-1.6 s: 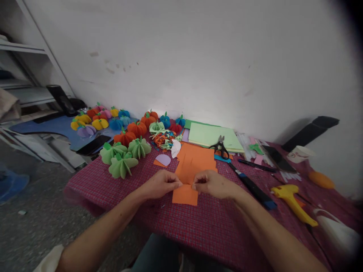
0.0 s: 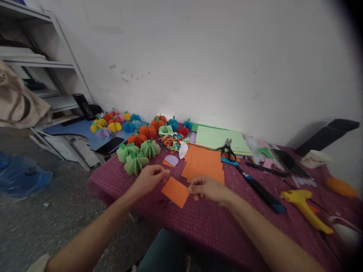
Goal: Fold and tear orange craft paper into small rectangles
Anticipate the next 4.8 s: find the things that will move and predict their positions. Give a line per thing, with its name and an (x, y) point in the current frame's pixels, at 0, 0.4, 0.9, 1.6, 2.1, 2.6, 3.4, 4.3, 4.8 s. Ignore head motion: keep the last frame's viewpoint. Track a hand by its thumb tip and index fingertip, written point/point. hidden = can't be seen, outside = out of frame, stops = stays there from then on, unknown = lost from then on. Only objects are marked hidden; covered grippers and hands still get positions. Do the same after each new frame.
small folded orange paper rectangle: (175, 192) (163, 168) (160, 176) stops
orange craft paper piece: hidden hidden hidden hidden hidden hidden (215, 176) (212, 162) (222, 175)
left hand: (169, 171)/(166, 180) (156, 179)/(160, 163) (157, 186)/(160, 173) (166, 184)/(161, 177) (162, 185)/(162, 187) (184, 186)/(184, 183) (207, 176)/(211, 176) (210, 165)/(206, 172) (220, 174)/(221, 179)
right hand: (190, 190)/(192, 195) (170, 171)/(170, 175) (173, 185)/(168, 184) (166, 172)/(166, 167) (168, 178)/(163, 177) (218, 193)/(215, 187) (222, 174)/(222, 166) (247, 165)/(242, 164) (230, 175)/(224, 173)

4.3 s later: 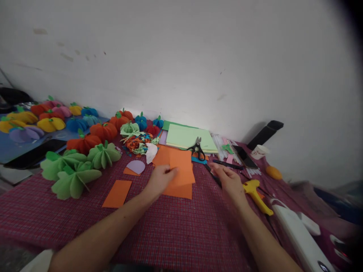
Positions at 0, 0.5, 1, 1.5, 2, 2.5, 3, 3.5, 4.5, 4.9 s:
orange craft paper piece: (181, 168) (192, 181) (195, 190) (196, 189) (197, 190) (196, 183) (193, 184) (190, 177) (190, 188) (191, 188)
left hand: (179, 171)/(175, 179) (189, 181)/(190, 186) (193, 188)/(198, 190) (188, 182)/(194, 180) (186, 184)/(191, 184) (185, 173)/(192, 180) (188, 180)/(187, 184) (191, 180)/(191, 178) (191, 187)/(188, 191) (190, 185)/(179, 195)
right hand: (214, 168)/(210, 166) (199, 181)/(193, 179) (199, 186)/(192, 182) (203, 183)/(198, 180) (203, 185)/(200, 183) (205, 179)/(200, 178) (207, 176)/(200, 174) (197, 181)/(197, 187) (197, 182)/(193, 185) (197, 182)/(194, 185)

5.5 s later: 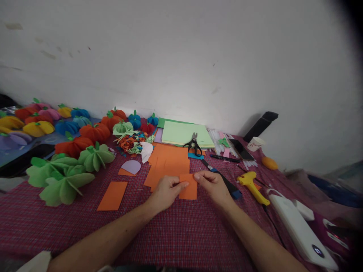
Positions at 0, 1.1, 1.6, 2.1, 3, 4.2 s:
orange craft paper piece: (188, 187) (181, 180) (185, 183) (183, 220) (181, 208) (185, 195)
left hand: (188, 183)/(185, 192) (180, 174)/(172, 184) (180, 173)/(180, 180) (190, 204)/(185, 211) (186, 195)/(175, 201) (183, 186)/(176, 193)
right hand: (196, 176)/(193, 180) (189, 183)/(191, 192) (192, 181)/(193, 188) (193, 210)/(198, 214) (190, 194)/(191, 200) (200, 183)/(199, 186)

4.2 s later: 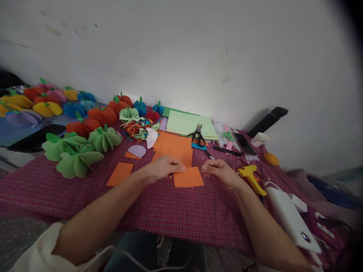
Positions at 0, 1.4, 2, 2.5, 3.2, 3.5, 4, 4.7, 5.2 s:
orange craft paper piece: (188, 178) (189, 165) (190, 167) (193, 158) (185, 158) (191, 166) (192, 166) (188, 164) (184, 172)
left hand: (187, 169)/(179, 175) (189, 173)/(189, 177) (190, 174)/(188, 182) (182, 152)/(181, 162) (185, 163)/(181, 169) (190, 170)/(183, 175) (189, 170)/(188, 171) (190, 172)/(191, 174) (189, 183)/(192, 179)
right hand: (203, 169)/(201, 172) (195, 171)/(190, 175) (198, 175)/(195, 181) (199, 167)/(198, 173) (201, 169)/(201, 175) (201, 165)/(201, 169) (201, 166)/(201, 169) (194, 173)/(188, 175) (190, 181)/(187, 186)

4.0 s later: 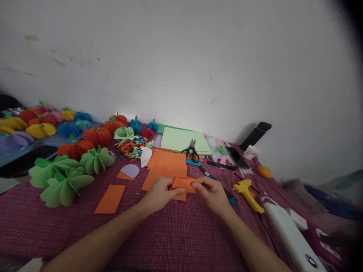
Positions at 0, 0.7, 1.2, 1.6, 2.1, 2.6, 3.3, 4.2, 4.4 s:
orange craft paper piece: (185, 185) (181, 184) (178, 192) (155, 202) (126, 206) (108, 196) (112, 197) stops
left hand: (183, 191)/(182, 191) (183, 193)/(185, 194) (182, 205)/(186, 201) (163, 218)/(163, 217) (126, 226)/(131, 230) (74, 224)/(84, 205) (89, 227)/(109, 208) (94, 224)/(117, 207) (94, 224)/(118, 207)
right hand: (194, 185)/(194, 188) (188, 194)/(181, 196) (183, 203)/(180, 208) (172, 209)/(172, 214) (144, 202)/(147, 207) (120, 185)/(119, 186) (123, 184)/(122, 187) (123, 183)/(125, 182) unknown

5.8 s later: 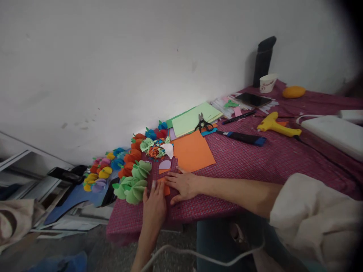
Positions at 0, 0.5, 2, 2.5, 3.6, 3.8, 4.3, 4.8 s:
larger orange craft paper sheet: hidden hidden (200, 152) (188, 149) (209, 156) stops
left hand: (161, 196)/(163, 183) (162, 194)/(165, 185) (189, 155)/(186, 148) (185, 149)/(189, 146) (194, 158)/(200, 153) (195, 157)/(200, 155) (193, 158)/(201, 159) (193, 158)/(202, 159)
right hand: (170, 202)/(164, 183) (171, 202)/(164, 181) (206, 136)/(205, 137) (196, 135)/(195, 136) (213, 145)/(210, 145) (213, 144)/(212, 145) stops

